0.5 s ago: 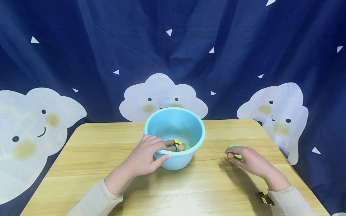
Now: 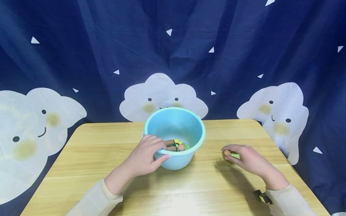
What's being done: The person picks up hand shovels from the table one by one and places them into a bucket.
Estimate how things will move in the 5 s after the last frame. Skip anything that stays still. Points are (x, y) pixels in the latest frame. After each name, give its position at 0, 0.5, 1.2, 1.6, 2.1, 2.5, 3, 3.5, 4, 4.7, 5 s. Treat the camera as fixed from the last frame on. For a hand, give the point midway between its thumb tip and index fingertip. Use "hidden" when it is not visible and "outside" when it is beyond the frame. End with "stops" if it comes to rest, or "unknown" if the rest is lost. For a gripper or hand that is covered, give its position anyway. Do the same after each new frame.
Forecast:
green hand shovel with wooden handle: (231, 154) (226, 152) (223, 150) (220, 150) (217, 148) (217, 147) (220, 141) (225, 132) (227, 123) (210, 119) (200, 121)
right hand: (224, 158) (221, 154) (223, 151) (218, 146) (217, 144) (217, 141) (222, 134) (230, 126) (236, 118) (221, 116) (210, 117)

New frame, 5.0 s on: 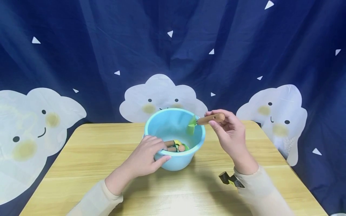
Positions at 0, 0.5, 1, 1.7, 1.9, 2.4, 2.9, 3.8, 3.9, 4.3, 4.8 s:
green hand shovel with wooden handle: (201, 121) (192, 124) (185, 126) (183, 130) (182, 131) (181, 132) (181, 135) (182, 138) (182, 138) (183, 139) (185, 140)
right hand: (210, 117) (199, 120) (190, 124) (184, 127) (183, 127) (181, 130) (180, 136) (182, 139) (182, 139) (184, 141) (186, 144)

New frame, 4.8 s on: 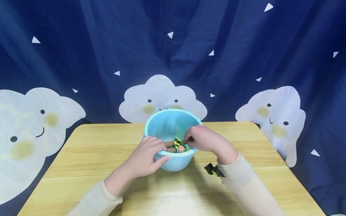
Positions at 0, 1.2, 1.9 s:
right hand: (186, 144) (186, 146) (188, 156)

